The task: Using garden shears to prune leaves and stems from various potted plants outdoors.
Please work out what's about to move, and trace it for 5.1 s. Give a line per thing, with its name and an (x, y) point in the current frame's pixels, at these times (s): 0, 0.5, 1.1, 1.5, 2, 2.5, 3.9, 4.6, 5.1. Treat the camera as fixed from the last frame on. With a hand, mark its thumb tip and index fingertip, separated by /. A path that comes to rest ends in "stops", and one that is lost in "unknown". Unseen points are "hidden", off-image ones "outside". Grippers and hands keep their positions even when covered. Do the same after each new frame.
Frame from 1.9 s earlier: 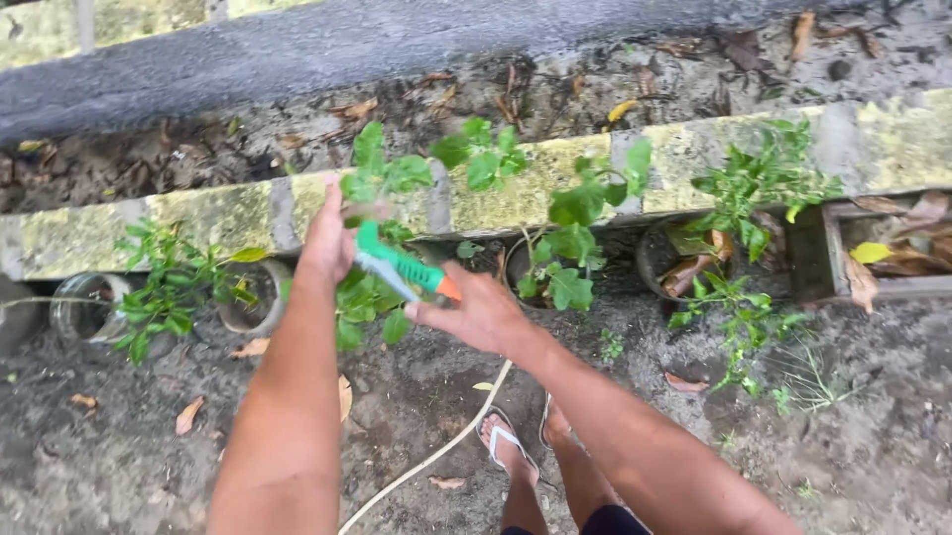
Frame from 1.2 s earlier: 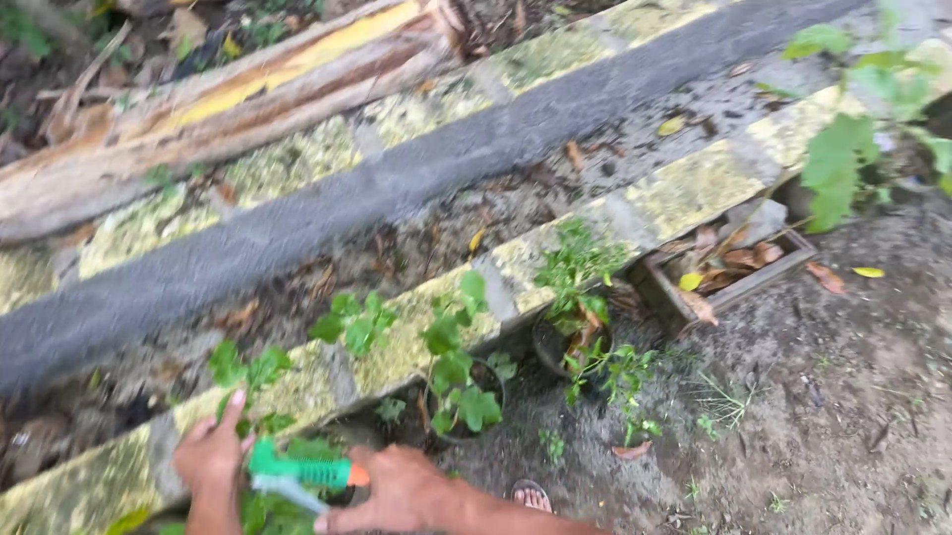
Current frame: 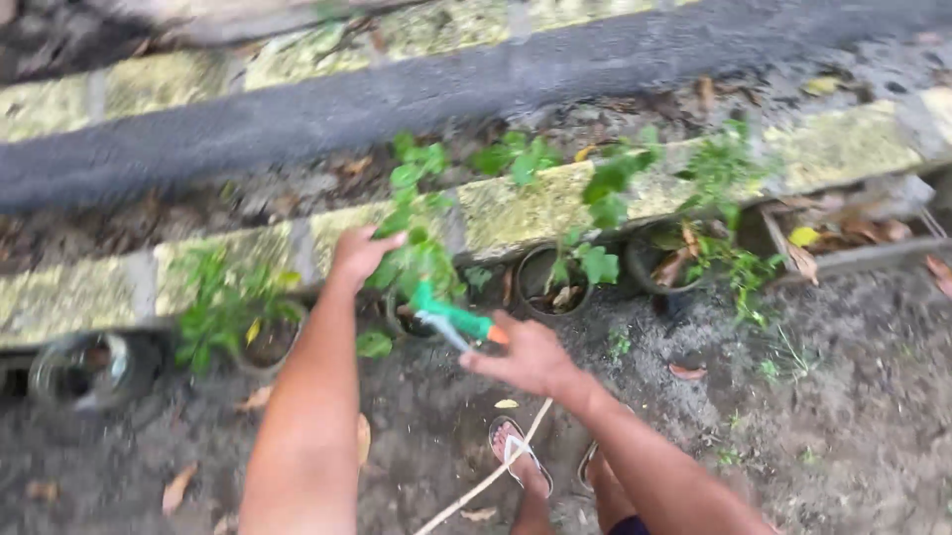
green and orange spray nozzle on a hose: (452, 318) (455, 324) (446, 327) (436, 337) (492, 319) (615, 319) (693, 292) (664, 273) (661, 271)
left hand: (403, 240)/(394, 243) (331, 243)/(340, 245) (403, 287)/(387, 265) (423, 302)/(419, 280) (437, 280)/(442, 299) (535, 263)/(539, 270) (577, 210)/(558, 211) (556, 218)/(550, 205) (570, 222)/(566, 219)
right hand: (463, 364)/(493, 327) (458, 374)/(497, 345) (446, 373)/(485, 325) (442, 382)/(477, 344) (488, 372)/(531, 328) (599, 370)/(642, 340) (702, 332)/(694, 310) (676, 308)/(677, 295) (671, 302)/(671, 293)

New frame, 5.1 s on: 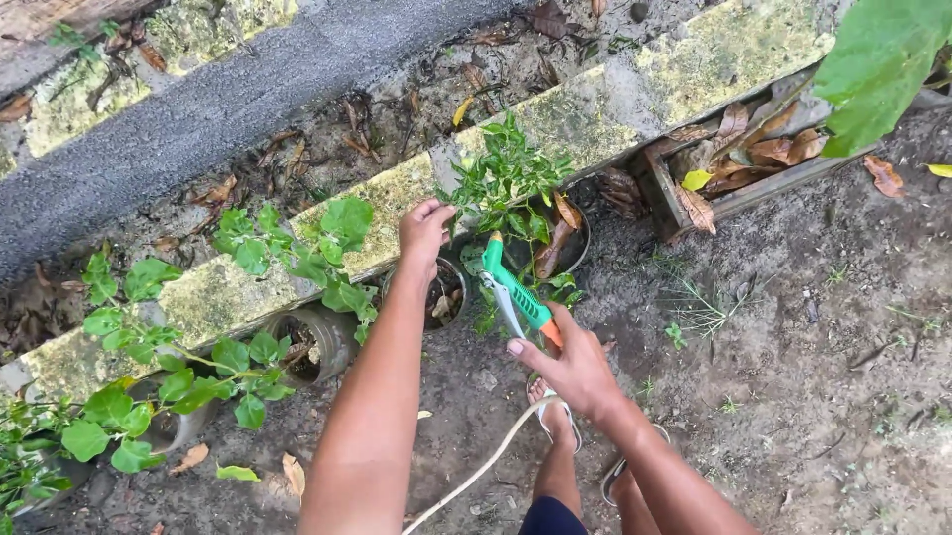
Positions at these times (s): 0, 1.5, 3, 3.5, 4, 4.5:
green and orange spray nozzle on a hose: (515, 293) (503, 302) (500, 306) (507, 307) (535, 308) (547, 301)
left hand: (450, 210)/(448, 204) (449, 215)/(451, 221) (434, 227)/(435, 227) (449, 233)/(417, 222) (516, 231)/(512, 224) (515, 183)/(515, 195)
right hand: (511, 347)/(543, 307) (498, 360)/(534, 316) (498, 368)/(532, 321) (507, 364)/(541, 325) (530, 366)/(571, 318) (541, 359)/(572, 318)

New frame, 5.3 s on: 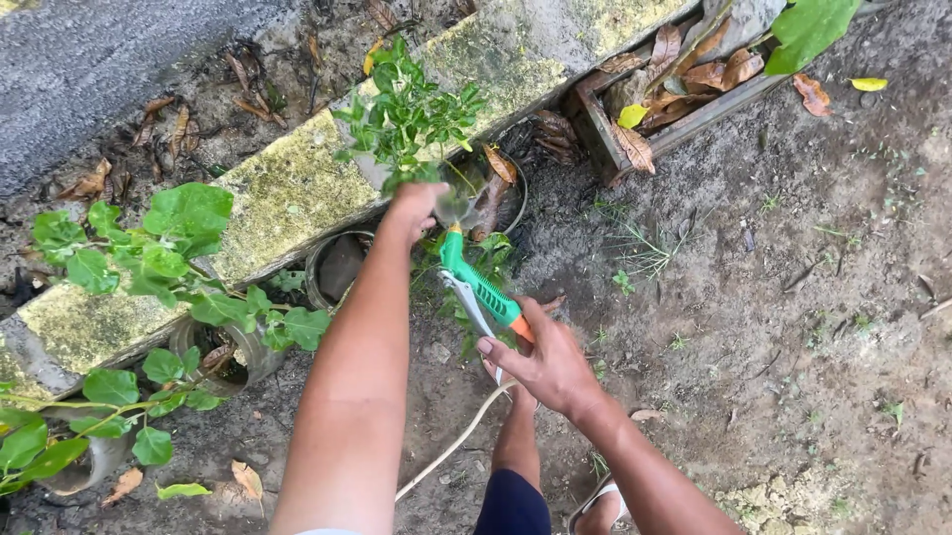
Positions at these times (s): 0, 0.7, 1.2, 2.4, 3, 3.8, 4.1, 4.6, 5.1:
green and orange spray nozzle on a hose: (479, 287) (476, 300) (481, 342) (469, 377) (470, 367) (470, 350) (485, 338) (690, 275) outside
left hand: (442, 185)/(438, 191) (458, 214)/(450, 221) (416, 249)/(398, 236) (412, 286)/(396, 281) (416, 284)/(408, 271) (382, 283)/(381, 280) (389, 270)/(409, 279) (532, 319)/(554, 284) (495, 282)/(502, 249)
right hand: (482, 346)/(508, 308) (487, 358)/(519, 339) (496, 406)/(517, 360) (498, 443)/(519, 390) (495, 429)/(514, 382) (491, 417)/(519, 374) (500, 406)/(519, 357) (682, 352)/(667, 302) outside/(887, 227)

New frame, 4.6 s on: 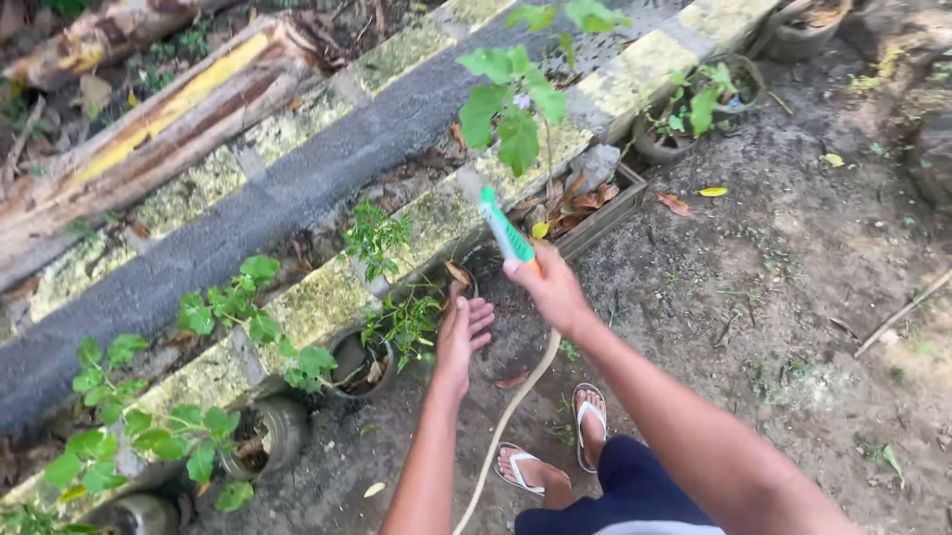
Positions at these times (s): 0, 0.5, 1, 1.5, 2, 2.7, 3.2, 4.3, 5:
green and orange spray nozzle on a hose: (507, 233) (572, 152) (547, 193) (554, 186) (546, 185) (550, 181) (557, 207) (576, 201) (583, 198)
left hand: (458, 300)/(481, 299) (436, 279)/(447, 279) (486, 254)/(492, 259) (490, 224)/(491, 235) (478, 197)/(483, 202) (465, 220)/(473, 229) (485, 248)/(486, 261) (486, 248)/(465, 249) (475, 226)/(464, 231)
right hand: (509, 265)/(516, 263) (585, 185)/(581, 203) (566, 222)/(573, 230) (572, 212)/(575, 220) (560, 212)/(563, 214) (572, 202)/(578, 211) (581, 226)/(570, 227) (609, 211)/(594, 224) (618, 212)/(602, 218)

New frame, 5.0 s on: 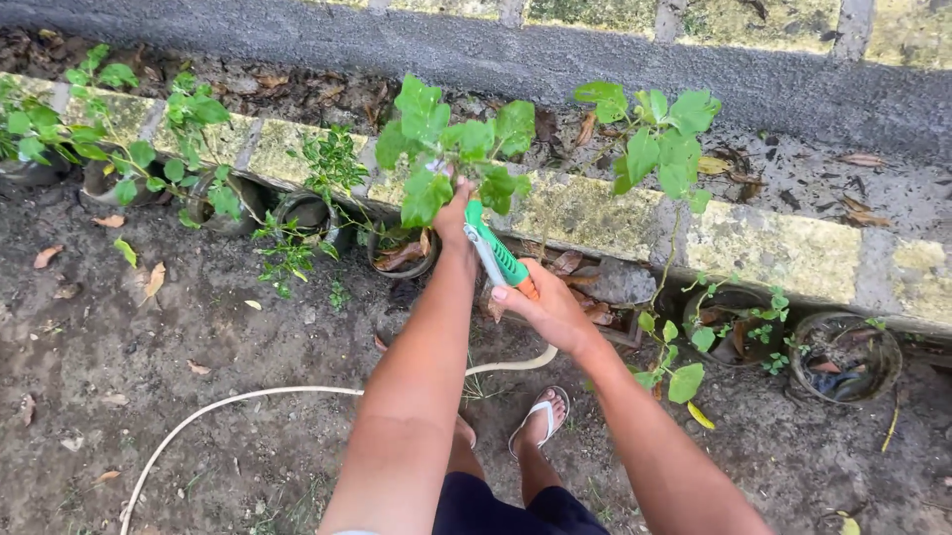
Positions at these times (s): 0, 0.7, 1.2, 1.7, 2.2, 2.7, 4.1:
green and orange spray nozzle on a hose: (495, 250) (491, 245) (478, 245) (480, 251) (483, 249) (476, 250) (512, 259)
left hand: (468, 181)/(458, 176) (468, 185)/(452, 176) (460, 184)/(474, 187) (470, 190)/(484, 184) (491, 190)/(490, 185) (466, 189)/(478, 185) (495, 192)/(498, 194)

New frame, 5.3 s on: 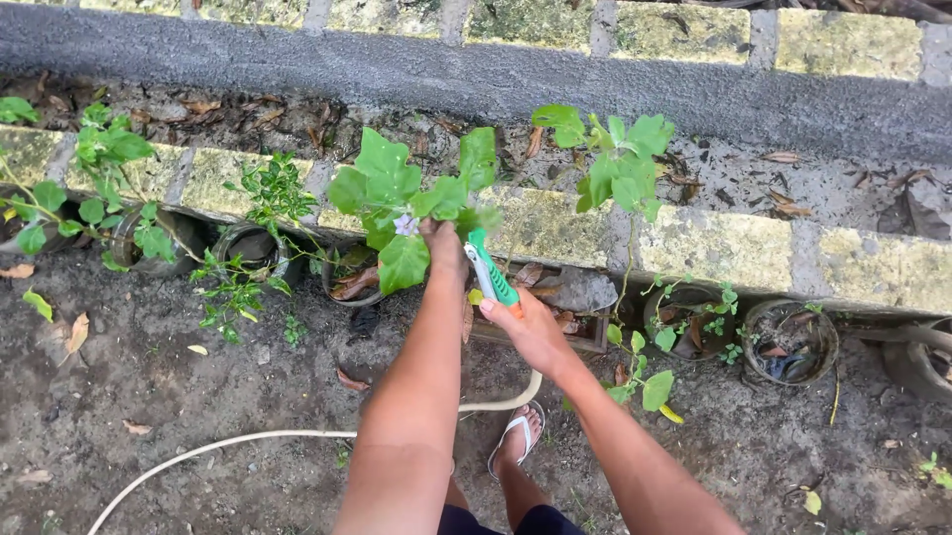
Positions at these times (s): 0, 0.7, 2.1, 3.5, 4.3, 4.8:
green and orange spray nozzle on a hose: (489, 270) (510, 272) (549, 247) (514, 332) (501, 422) (520, 430)
left hand: (453, 221)/(438, 209) (483, 226)/(480, 212) (517, 254)/(569, 279) (475, 321)/(520, 364) (475, 439)/(508, 444) (497, 449)/(526, 452)
right hand: (484, 304)/(500, 308) (500, 306)/(514, 308) (533, 279)/(543, 288) (705, 342)/(659, 319) (559, 322)/(538, 315) (546, 327)/(543, 316)

